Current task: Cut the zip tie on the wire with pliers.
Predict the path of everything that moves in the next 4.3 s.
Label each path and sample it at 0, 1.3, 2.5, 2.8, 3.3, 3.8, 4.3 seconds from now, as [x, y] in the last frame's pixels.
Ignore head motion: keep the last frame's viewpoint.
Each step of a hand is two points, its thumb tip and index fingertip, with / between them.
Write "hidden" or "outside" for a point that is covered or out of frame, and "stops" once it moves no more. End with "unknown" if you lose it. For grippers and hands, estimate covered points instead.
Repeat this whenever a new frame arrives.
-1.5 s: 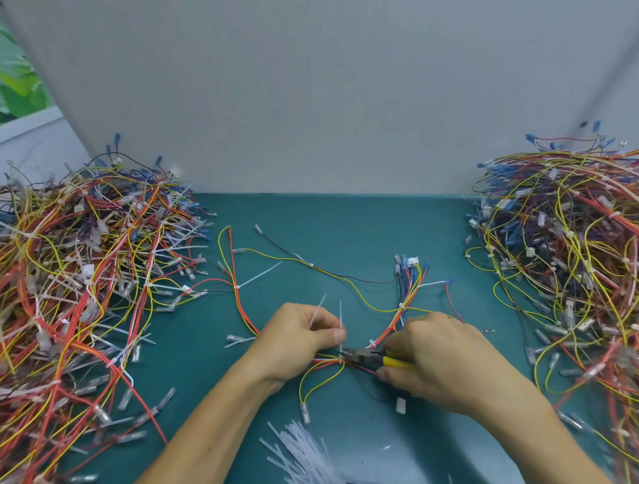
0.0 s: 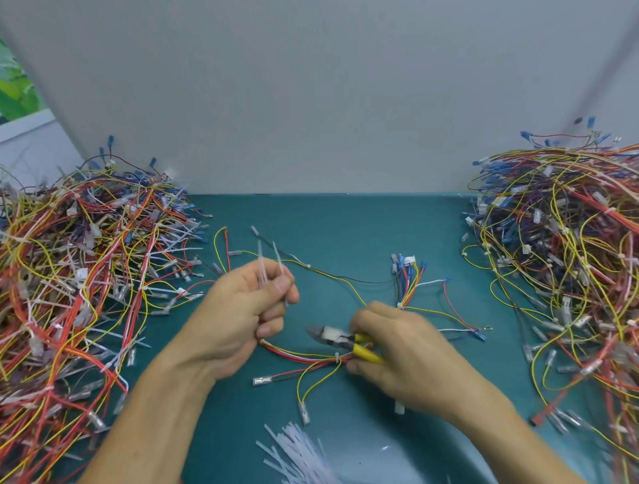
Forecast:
yellow-handled cutting pliers: [353, 345] [391, 368] [380, 371] [381, 370] [381, 339] [342, 348] [310, 339]
red and yellow wire harness: [329, 359] [378, 379] [374, 380] [375, 380] [375, 381] [345, 380] [309, 363]
bunch of white zip tie tails: [271, 267] [331, 330] [332, 327] [332, 325] [266, 264] [281, 299] [274, 292]
left hand: [292, 282]/[291, 280] [343, 350]/[337, 356] [344, 348]/[335, 354] [348, 338]/[326, 352] [275, 272]/[289, 281] [291, 305]/[294, 310] [288, 300]/[283, 311]
right hand: [342, 360]/[352, 340] [383, 387]/[402, 363] [380, 386]/[401, 367] [378, 385]/[399, 370] [379, 353]/[407, 351] [350, 354]/[355, 348] [321, 348]/[330, 345]

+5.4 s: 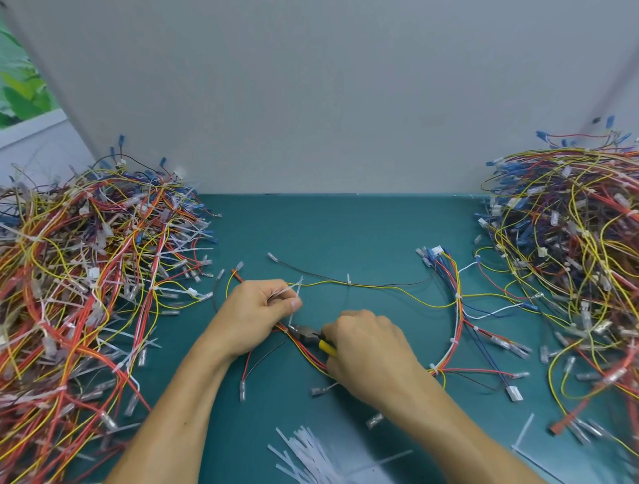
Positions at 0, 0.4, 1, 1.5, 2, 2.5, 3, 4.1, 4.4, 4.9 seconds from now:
yellow-handled cutting pliers: [319, 342] [321, 343] [402, 310] [400, 307] [379, 308] [378, 317] [374, 319] [392, 297] [421, 280] [441, 286]
red and yellow wire harness: [321, 367] [325, 370] [325, 370] [385, 387] stops
bunch of white zip tie tails: [284, 291] [284, 280] [340, 271] [333, 279] [318, 285] [322, 288] [321, 287] [350, 342] [336, 379] [312, 442]
left hand: [298, 299]/[295, 310] [291, 289]/[286, 303] [346, 285]/[348, 259] [345, 285]/[320, 302] [335, 299]/[332, 306] [339, 304]/[333, 311] [339, 305]/[334, 312] [341, 334]/[353, 350] outside [319, 340]/[287, 354]
right hand: [337, 341]/[336, 341] [344, 345]/[341, 343] [416, 317]/[421, 313] [418, 314]/[411, 305] [392, 305]/[378, 294] [392, 314]/[374, 301] [394, 314]/[372, 308] [408, 303]/[395, 297] [431, 287]/[430, 283] [447, 297]/[459, 285]

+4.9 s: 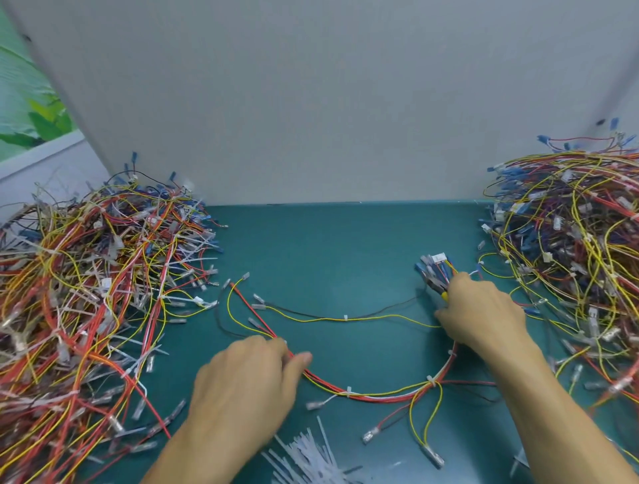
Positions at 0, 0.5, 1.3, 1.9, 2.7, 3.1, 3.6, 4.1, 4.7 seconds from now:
yellow-handled cutting pliers: [443, 292] [460, 244] [465, 250] [413, 229] [485, 233] [538, 224] [450, 209] [409, 216] [380, 244]
red and yellow wire harness: [384, 397] [363, 367] [340, 310] [337, 315] [354, 295] [382, 251] [359, 278] [341, 256] [344, 276]
left hand: [317, 347]/[287, 360] [284, 322]/[275, 332] [275, 259]/[274, 245] [299, 259]/[307, 237] [286, 257]/[271, 239] [300, 270]/[301, 263] [373, 285]/[380, 275] [353, 268]/[360, 260] [372, 277]/[379, 237]
right hand: [449, 304]/[461, 292] [433, 259]/[441, 268] [429, 249]/[442, 246] [383, 250]/[383, 229] [442, 218]/[457, 216] [499, 197]/[525, 200] [404, 216]/[419, 206] [370, 203]/[383, 221] [362, 237]/[363, 246]

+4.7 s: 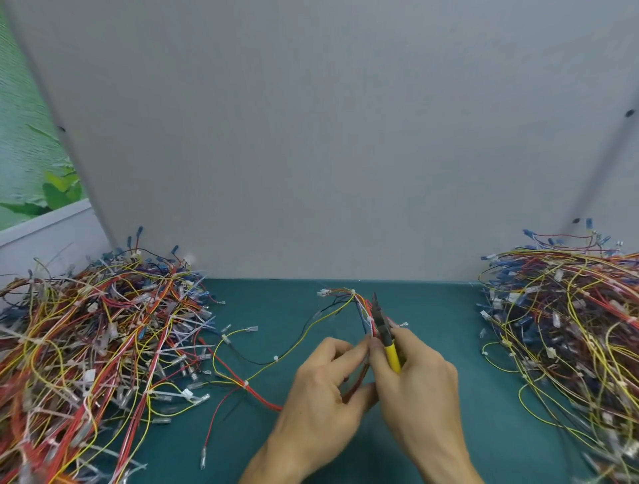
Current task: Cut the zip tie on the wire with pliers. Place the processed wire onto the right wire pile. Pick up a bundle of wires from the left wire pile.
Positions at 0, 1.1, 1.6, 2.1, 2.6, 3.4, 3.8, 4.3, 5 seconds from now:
yellow-handled cutting pliers: [388, 344] hidden hidden hidden [631, 256] outside [509, 296] [359, 408] [355, 412]
red and yellow wire harness: [354, 384] hidden hidden hidden [636, 283] outside outside hidden hidden

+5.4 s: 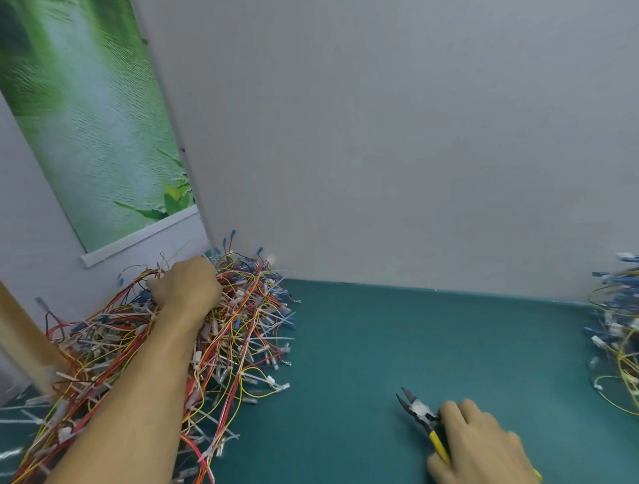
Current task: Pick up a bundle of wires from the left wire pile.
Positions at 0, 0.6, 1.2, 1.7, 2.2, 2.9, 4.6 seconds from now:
yellow-handled cutting pliers: [435, 427] [434, 427] [434, 427] [471, 362] [521, 313] [611, 324] outside
red and yellow wire harness: hidden [241, 348] [248, 348] [380, 326] [413, 359] [375, 348] [446, 414]
left hand: [211, 285]/[204, 285] [235, 303]/[225, 285] [284, 252]/[281, 266] [388, 313]/[394, 316] [416, 344]/[421, 301] unknown
right hand: [419, 436]/[431, 418] [425, 439]/[436, 423] [428, 439]/[440, 427] [427, 353]/[426, 351] [467, 296]/[479, 312] [546, 291]/[550, 302] [596, 357]/[622, 373]

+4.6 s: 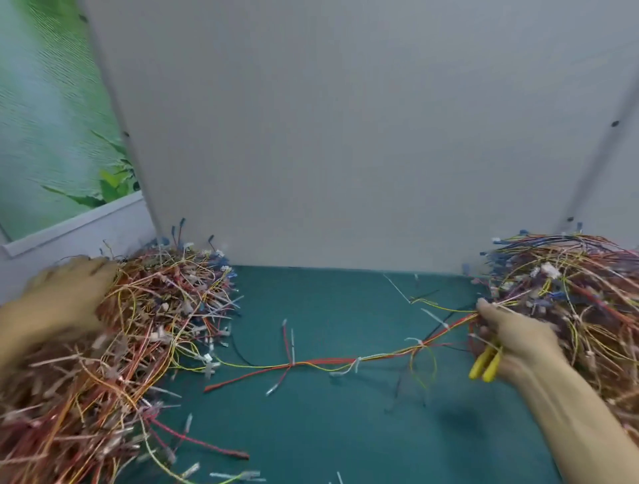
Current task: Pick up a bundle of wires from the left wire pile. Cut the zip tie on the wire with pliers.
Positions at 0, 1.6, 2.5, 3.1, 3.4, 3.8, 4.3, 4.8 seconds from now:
yellow-handled cutting pliers: [496, 344] [468, 379] [464, 398] [447, 388] [444, 393] [446, 385] [459, 381] [469, 379]
red and yellow wire harness: [374, 357] [359, 401] [361, 417] [368, 464] [367, 470] [365, 468] [358, 455] [358, 454]
left hand: [116, 339]/[115, 257] [234, 379]/[232, 375] [279, 368]/[257, 373] [299, 401]/[303, 388] [317, 396]/[294, 358] [300, 381]/[292, 376] [275, 371]/[271, 362] [282, 382]/[284, 378]
right hand: [472, 304]/[485, 311] [458, 380]/[473, 388] [459, 386]/[468, 391] [448, 399]/[451, 387] [441, 393]/[449, 399] [441, 395]/[451, 398] [442, 394]/[447, 399] [457, 385]/[455, 380]

